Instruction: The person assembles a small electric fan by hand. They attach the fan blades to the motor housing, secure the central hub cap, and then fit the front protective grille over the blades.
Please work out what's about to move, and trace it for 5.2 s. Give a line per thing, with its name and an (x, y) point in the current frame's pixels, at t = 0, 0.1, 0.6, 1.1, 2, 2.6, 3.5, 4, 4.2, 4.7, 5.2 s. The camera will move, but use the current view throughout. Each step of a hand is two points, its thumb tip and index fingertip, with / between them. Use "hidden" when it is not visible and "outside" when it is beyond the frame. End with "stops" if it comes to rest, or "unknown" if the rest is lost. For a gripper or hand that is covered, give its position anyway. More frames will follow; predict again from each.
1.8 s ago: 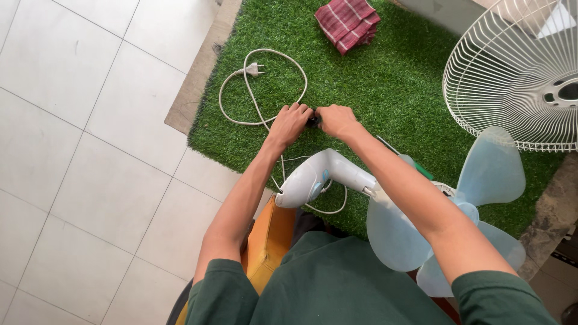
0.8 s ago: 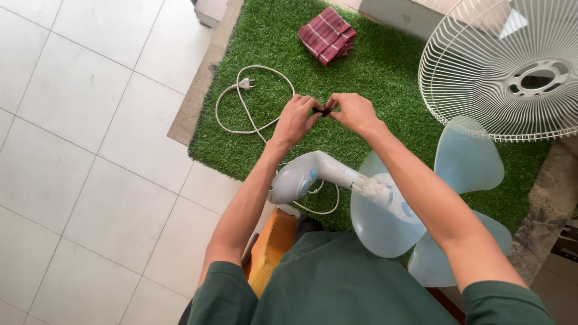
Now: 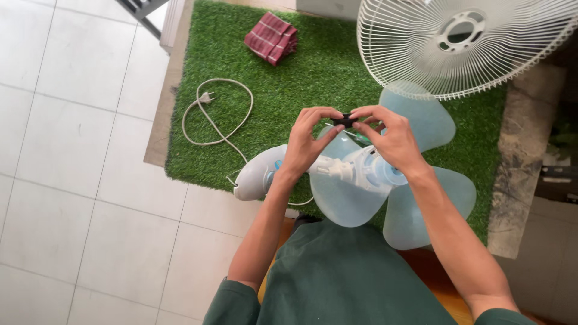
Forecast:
black round hub cap: (345, 121) (355, 127) (388, 152) (400, 160) stops
translucent light blue three-blade fan propeller: (392, 171) (392, 171) (392, 171) (392, 171) (416, 162) stops
left hand: (341, 130)/(338, 115) (353, 141)/(349, 120) (389, 161)/(391, 138) (399, 177)/(396, 150) (403, 178)/(388, 153) (399, 178)/(389, 152) (391, 172)/(397, 148) (399, 177)/(404, 148) (395, 174)/(405, 148) stops
right hand: (356, 127)/(354, 115) (366, 131)/(364, 120) (401, 150)/(398, 142) (411, 154)/(407, 146) (403, 163)/(402, 150) (404, 164)/(402, 152) (401, 167)/(405, 151) (401, 171)/(407, 156) (402, 172)/(409, 158) (405, 182)/(409, 167) (411, 175)/(413, 163)

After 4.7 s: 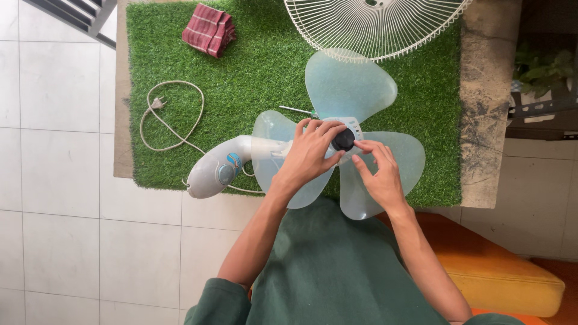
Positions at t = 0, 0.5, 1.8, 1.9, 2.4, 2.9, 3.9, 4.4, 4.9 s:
left hand: (342, 155)/(343, 126) (342, 155)/(342, 122) (343, 156)/(342, 124) (342, 156)/(342, 124) (336, 151)/(340, 123) (343, 157)/(341, 124) (340, 151)/(342, 122) (344, 153)/(341, 116) (352, 148)/(339, 122)
right hand: (353, 159)/(356, 143) (357, 151)/(359, 138) (345, 150)/(349, 127) (345, 151)/(349, 127) (350, 149)/(350, 127) (351, 152)/(351, 128) (356, 151)/(355, 135) stops

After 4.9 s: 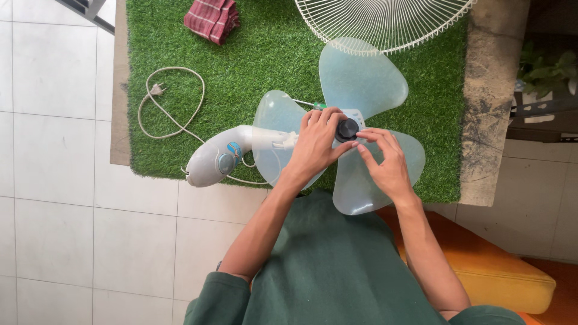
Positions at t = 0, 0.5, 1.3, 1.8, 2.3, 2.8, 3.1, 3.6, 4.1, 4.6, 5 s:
right hand: (359, 149)/(360, 134) (354, 139)/(356, 120) (357, 145)/(360, 128) (359, 147)/(361, 133) (352, 141)/(350, 122) (349, 142)/(353, 114) (346, 142)/(352, 118) (341, 142)/(357, 124) (345, 144)/(352, 119) (343, 142)/(352, 116) (347, 145)/(355, 118)

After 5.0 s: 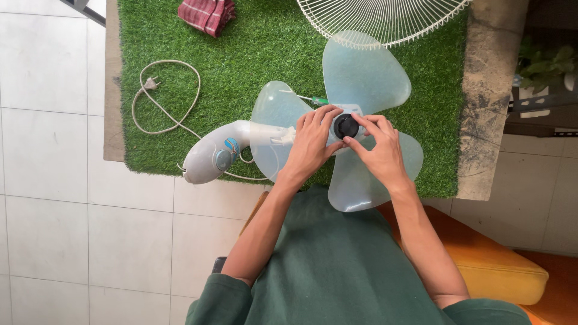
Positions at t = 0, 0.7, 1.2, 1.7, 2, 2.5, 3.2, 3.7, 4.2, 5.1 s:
right hand: (345, 143)/(354, 116) (342, 142)/(359, 126) (346, 138)/(350, 116) (340, 136)/(350, 116) (350, 132)/(351, 115) (351, 132)/(356, 119) (353, 135)/(358, 122) stops

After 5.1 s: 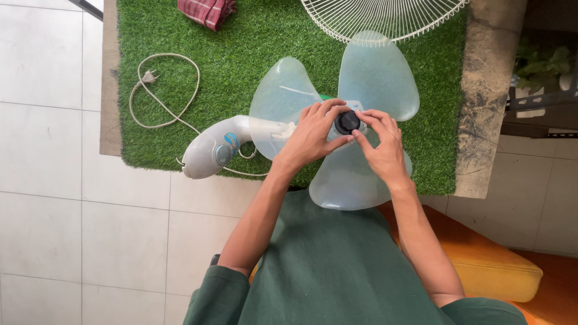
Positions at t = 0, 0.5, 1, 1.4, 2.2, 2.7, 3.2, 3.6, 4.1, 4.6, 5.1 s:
left hand: (349, 141)/(346, 110) (343, 133)/(343, 104) (357, 131)/(344, 104) (349, 130)/(352, 103) (356, 132)/(354, 109) (355, 139)/(358, 120) (351, 134)/(358, 111) (353, 132)/(359, 110) (353, 132)/(353, 105) (344, 133)/(355, 111) (357, 129)/(343, 106)
right hand: (354, 134)/(358, 113) (356, 130)/(360, 116) (353, 130)/(361, 117) (350, 134)/(358, 110) (347, 147)/(356, 103) (353, 141)/(354, 107) (346, 144)/(354, 108) stops

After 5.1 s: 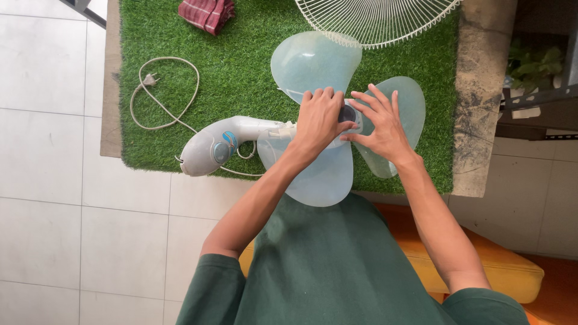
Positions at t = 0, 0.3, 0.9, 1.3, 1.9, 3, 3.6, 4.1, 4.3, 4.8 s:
left hand: (354, 126)/(339, 104) (346, 128)/(344, 106) (349, 125)/(344, 102) (342, 122)/(352, 115) (347, 127)/(346, 106) (344, 141)/(334, 103) (346, 140)/(329, 101) stops
right hand: (343, 142)/(348, 102) (343, 142)/(351, 103) (342, 141)/(350, 105) (342, 142)/(351, 105) (342, 142)/(350, 104) (354, 127)/(341, 106) (349, 129)/(337, 112) (336, 127)/(350, 109) (333, 121)/(355, 114) (334, 121)/(351, 106)

